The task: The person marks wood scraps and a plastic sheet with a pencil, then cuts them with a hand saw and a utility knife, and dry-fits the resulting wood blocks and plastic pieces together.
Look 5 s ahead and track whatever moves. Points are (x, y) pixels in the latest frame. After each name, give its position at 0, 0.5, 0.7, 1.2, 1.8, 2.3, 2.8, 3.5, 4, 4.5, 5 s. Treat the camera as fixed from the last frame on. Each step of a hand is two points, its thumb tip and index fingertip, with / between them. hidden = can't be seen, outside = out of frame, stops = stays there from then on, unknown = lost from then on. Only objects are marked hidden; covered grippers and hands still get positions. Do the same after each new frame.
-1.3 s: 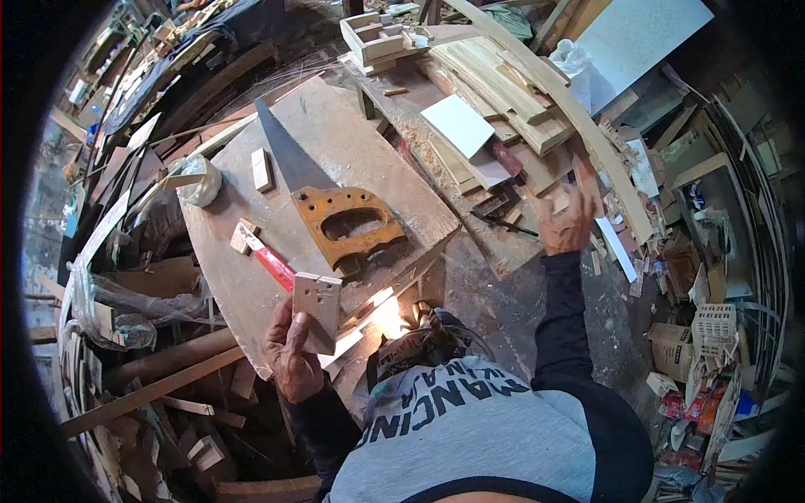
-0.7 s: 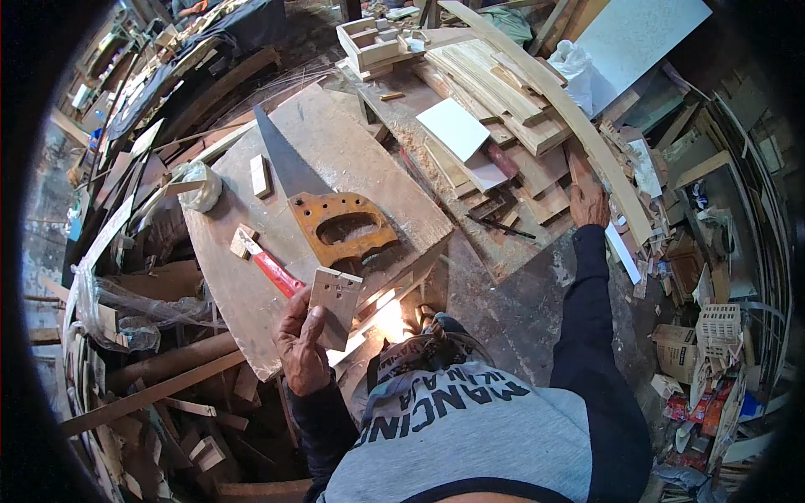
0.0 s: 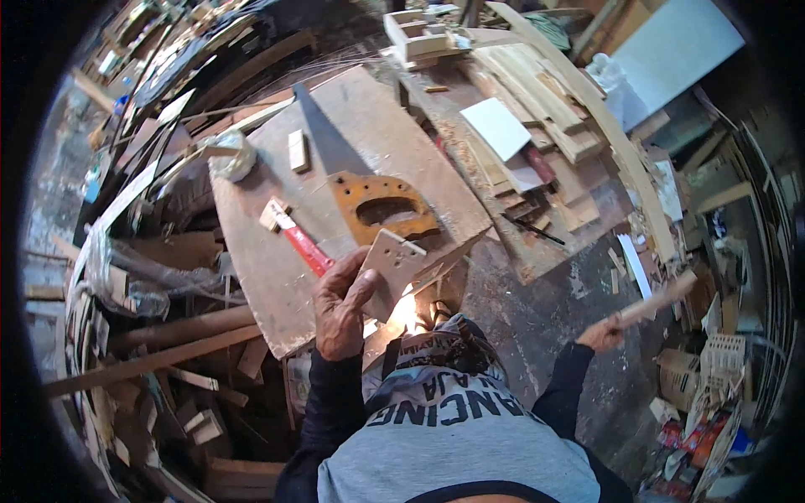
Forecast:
small wood block with holes: (389, 272) (306, 293) (280, 307) (252, 298) (249, 260) (250, 273) (340, 264) (359, 238) (363, 202) stops
long reddish-brown wood strip: (654, 302) (411, 213) (321, 271) (287, 294) (262, 274) stops
hand saw with orange wooden handle: (355, 184) (355, 184) (355, 184) (355, 184) (355, 184) (350, 177) (362, 165) (413, 135) (473, 174) (494, 199) (507, 205)
red utility knife: (303, 243) (303, 243) (303, 243) (303, 243) (303, 243) (303, 243) (303, 243) (303, 243) (303, 243) (303, 254) (303, 266)
left hand: (370, 272)/(375, 250) (281, 299)/(285, 280) (255, 315)/(258, 299) (230, 308)/(233, 293) (230, 264)/(232, 258) (225, 279)/(228, 266) (307, 277)/(309, 259) (338, 239)/(332, 224) (360, 207)/(338, 187) (349, 224)/(328, 184) (316, 287)/(303, 242)
right hand: (616, 314)/(616, 322) (476, 347)/(505, 291) (390, 352)/(404, 302) (338, 364)/(338, 322) (316, 358)/(295, 320) (395, 249)/(379, 217) (370, 246)/(400, 224) (426, 199)/(444, 199) (504, 239)/(500, 243) (527, 266)/(524, 262) (539, 269)/(538, 263)

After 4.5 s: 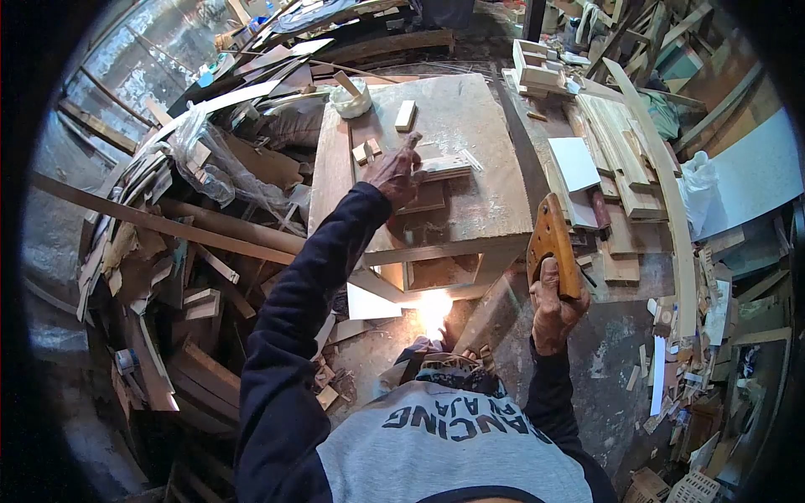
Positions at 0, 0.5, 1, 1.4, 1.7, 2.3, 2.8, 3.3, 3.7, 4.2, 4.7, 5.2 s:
small wood block with holes: (445, 166) (445, 166) (449, 165) (421, 189) (446, 181) (471, 173) (466, 179) (473, 181) (474, 182) (475, 182) (476, 180) (437, 177)
hand saw with orange wooden handle: (545, 207) (553, 218) (552, 229) (551, 245) (555, 251) (556, 265) (552, 276) (542, 279) (538, 280) (544, 288) (545, 282) (521, 193)
red utility knife: (348, 186) (369, 195) stops
left hand: (422, 179)/(419, 143) (373, 215)/(380, 175) (434, 184)/(441, 145) (417, 209)/(412, 174) (443, 202)/(438, 166) (464, 190)/(465, 156) (458, 200)/(460, 159) (466, 198)/(466, 166) (468, 199)/(463, 170) (465, 196)/(471, 161) (467, 198)/(468, 159) (450, 187)/(435, 168)
right hand: (550, 264)/(549, 264) (560, 274)/(561, 272) (556, 289)/(556, 287) (556, 305)/(554, 311) (561, 315)/(556, 319) (563, 339)/(558, 343) (558, 350)/(554, 350) (552, 352)/(549, 355) (546, 353)/(546, 353) (550, 361)/(549, 367) (548, 359)/(549, 357) (526, 273)/(541, 253)

